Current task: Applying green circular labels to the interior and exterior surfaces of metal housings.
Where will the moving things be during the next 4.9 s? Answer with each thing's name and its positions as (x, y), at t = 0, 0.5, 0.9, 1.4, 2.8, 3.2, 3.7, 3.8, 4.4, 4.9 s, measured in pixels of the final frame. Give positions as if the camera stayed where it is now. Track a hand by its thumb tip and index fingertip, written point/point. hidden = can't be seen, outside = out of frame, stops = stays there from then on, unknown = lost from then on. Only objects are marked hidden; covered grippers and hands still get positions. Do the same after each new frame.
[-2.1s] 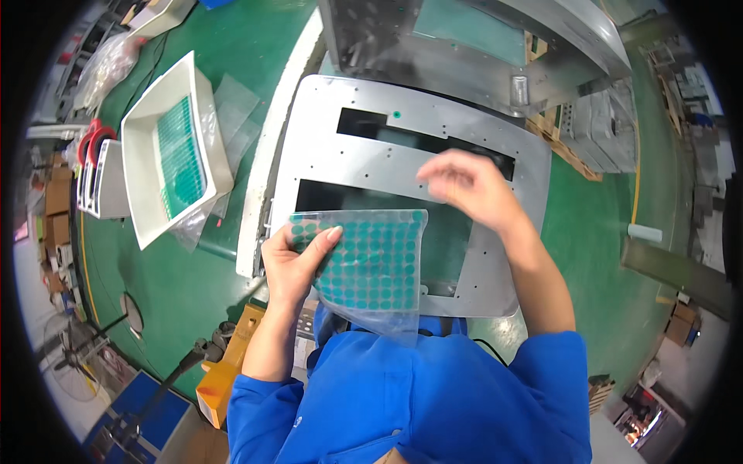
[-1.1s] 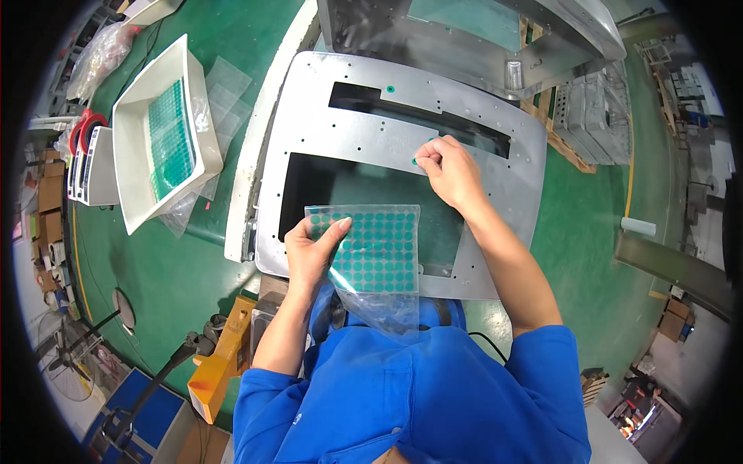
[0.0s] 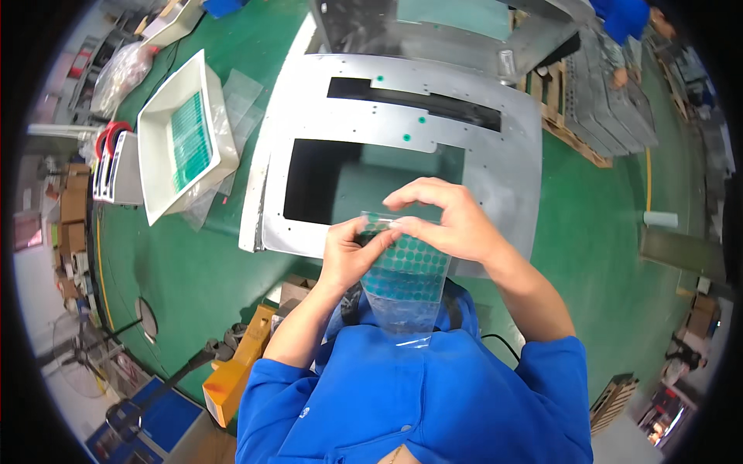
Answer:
clear sheet of green dot labels: (406, 264) (405, 295) (404, 295) (404, 284) (335, 288) (324, 305) (329, 294) (331, 293) (337, 289) (338, 292)
green dot label: hidden hidden (429, 232) (480, 203) stops
left hand: (393, 233)/(390, 225) (399, 251)/(401, 249) (408, 249)/(407, 249) (396, 237)/(394, 242) (318, 264)/(315, 260) (307, 275)/(300, 271) (312, 268)/(306, 262) (314, 265)/(309, 261) (320, 260)/(316, 258) (319, 275)/(315, 269)
right hand: (405, 223)/(400, 205) (410, 241)/(409, 233) (443, 240)/(447, 237) (486, 206)/(486, 205) (362, 273)/(364, 253) (360, 286)/(360, 276) (378, 284)/(377, 278) (381, 281)/(381, 275) (385, 275)/(388, 267) (384, 281)/(385, 270)

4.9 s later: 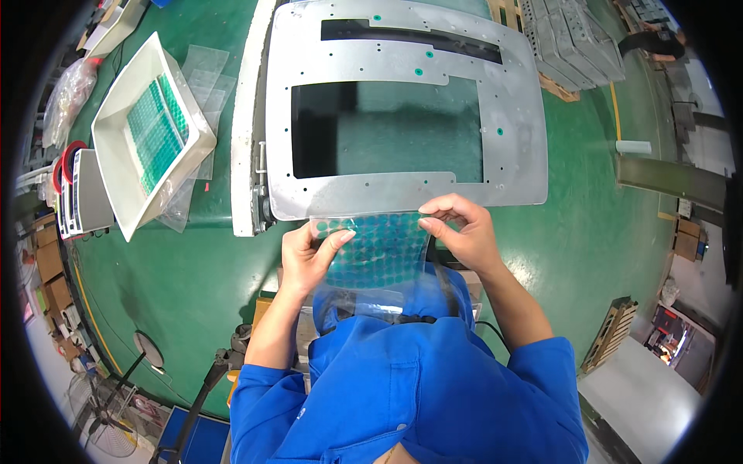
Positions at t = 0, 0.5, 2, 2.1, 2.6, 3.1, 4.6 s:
clear sheet of green dot labels: (376, 251) (374, 251) (368, 242) (368, 242) (366, 240) (336, 235) (280, 232)
left hand: (349, 236)/(342, 232) (345, 233)/(341, 231) (336, 220)/(333, 217) (336, 219)/(333, 217) (333, 217)/(330, 214) (306, 216)/(305, 212) (242, 233)/(242, 229)
right hand: (425, 225)/(424, 212) (427, 223)/(427, 214) (437, 180)/(438, 179) (437, 180)/(438, 179) (433, 179)/(438, 173) (375, 190)/(372, 183) (306, 128)/(308, 124)

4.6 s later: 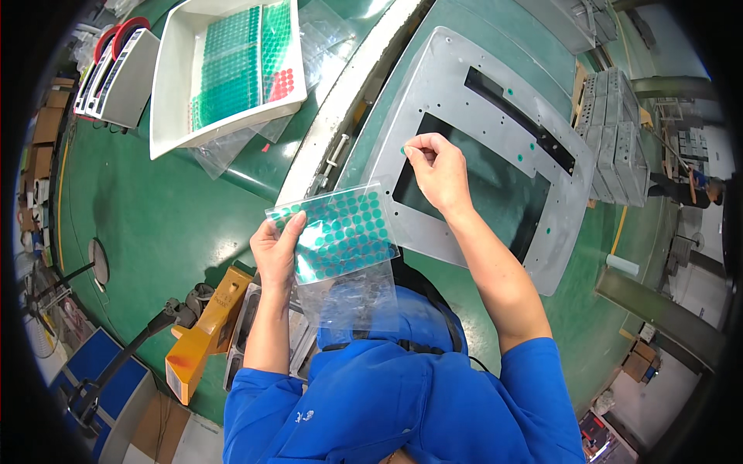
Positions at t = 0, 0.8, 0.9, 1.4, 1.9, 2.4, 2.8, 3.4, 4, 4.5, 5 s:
clear sheet of green dot labels: (340, 235) (372, 274) (400, 257) outside outside outside (492, 17) (486, 82) (363, 51) (230, 56) (523, 216)
grey metal housing with cutouts: (482, 162) (484, 163) (489, 163) (563, 68) (547, 33) (551, 44) stops
grey metal housing with cutouts: hidden hidden hidden hidden hidden (352, 369) (350, 359) (354, 376) (494, 336) (491, 213) (486, 193)
left hand: (301, 219)/(299, 214) (349, 258)/(348, 250) (372, 250)/(376, 243) outside outside (497, 6)/outside (539, 100)/(547, 89) (489, 63)/(483, 60) (309, 35)/(317, 35) (160, 73)/(170, 64) (519, 189)/(509, 185)
right hand: (411, 153)/(412, 150) (457, 222)/(465, 225) (470, 226)/(475, 235) (661, 160)/(645, 139) (634, 166)/(624, 152) (335, 349)/(331, 346) (359, 325)/(347, 331) (361, 379)/(365, 380) (502, 355)/(526, 348) (429, 132)/(452, 136) (563, 198)/(574, 176)

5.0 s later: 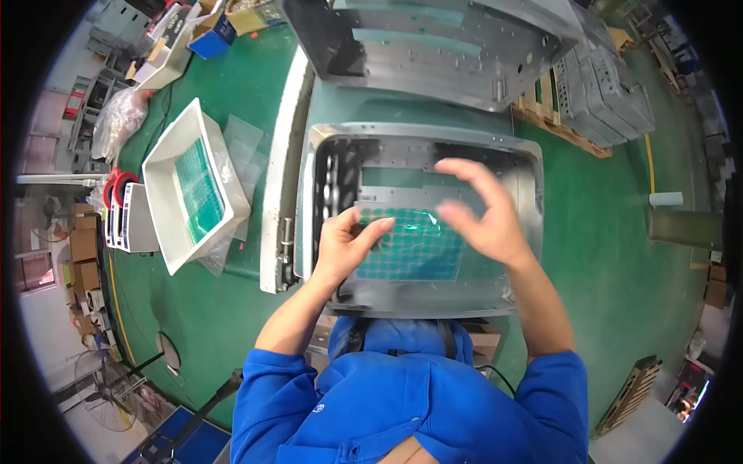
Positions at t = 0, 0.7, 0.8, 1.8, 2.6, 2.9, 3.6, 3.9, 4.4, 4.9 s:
left hand: (389, 223)/(385, 222) (405, 229)/(399, 231) (406, 229)/(400, 231) (383, 215)/(378, 220) (380, 213)/(376, 216) (382, 211)/(378, 215) (382, 211)/(378, 217) (382, 213)/(376, 223) (381, 213)/(376, 217) (371, 234)/(368, 235)
right hand: (449, 207)/(453, 177) (440, 226)/(437, 220) (438, 223)/(435, 217) (464, 170)/(464, 169) (462, 171)/(464, 170) (462, 170)/(464, 169) (461, 169)/(463, 168) (462, 169)/(462, 167) (466, 198)/(459, 173) (456, 199)/(460, 171)

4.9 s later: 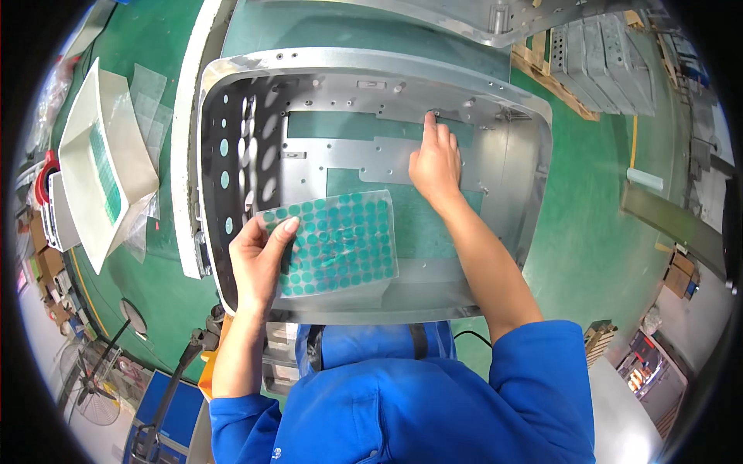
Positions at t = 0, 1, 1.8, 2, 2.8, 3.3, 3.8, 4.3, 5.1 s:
clear sheet of green dot labels: (337, 244) (327, 293) (327, 287) (328, 285) stops
left hand: (292, 220)/(291, 218) (298, 270)/(291, 265) (300, 268)/(292, 269) (298, 268)/(292, 269) (297, 266)/(290, 269) (294, 265)/(289, 266) stops
right hand: (421, 154)/(431, 118) (354, 260)/(351, 248) (391, 146)/(392, 144) (390, 144)/(390, 146) (387, 146)/(389, 146) (393, 137)/(401, 130) (441, 110)/(441, 107) stops

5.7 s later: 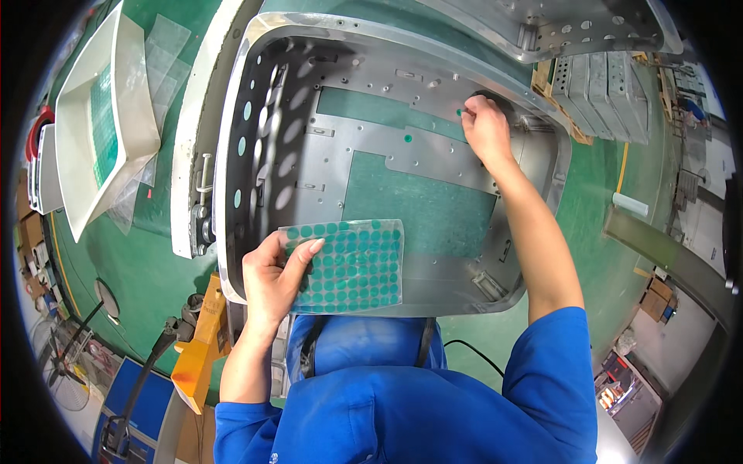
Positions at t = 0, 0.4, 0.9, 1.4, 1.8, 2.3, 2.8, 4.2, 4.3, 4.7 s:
clear sheet of green dot labels: (347, 267) (347, 267) (349, 268) (348, 267) (348, 268) (349, 266) (350, 265) (361, 237) (363, 225) (366, 248)
left hand: (312, 246)/(304, 246) (313, 245)/(306, 246) (319, 245)/(311, 245) (320, 246)/(312, 243) (320, 246)/(312, 241) (318, 242)/(311, 242) (319, 242)/(310, 241) (345, 222)/(350, 208) (344, 230)/(354, 211) (360, 226)/(359, 206)
right hand: (464, 112)/(469, 104) (463, 115)/(465, 111) (468, 112)/(468, 109) (470, 115)/(469, 108) (470, 118)/(465, 110) (467, 119)/(466, 116) (466, 115)/(466, 111) (401, 208)/(397, 209) (400, 212)/(393, 220) (395, 221)/(390, 218)

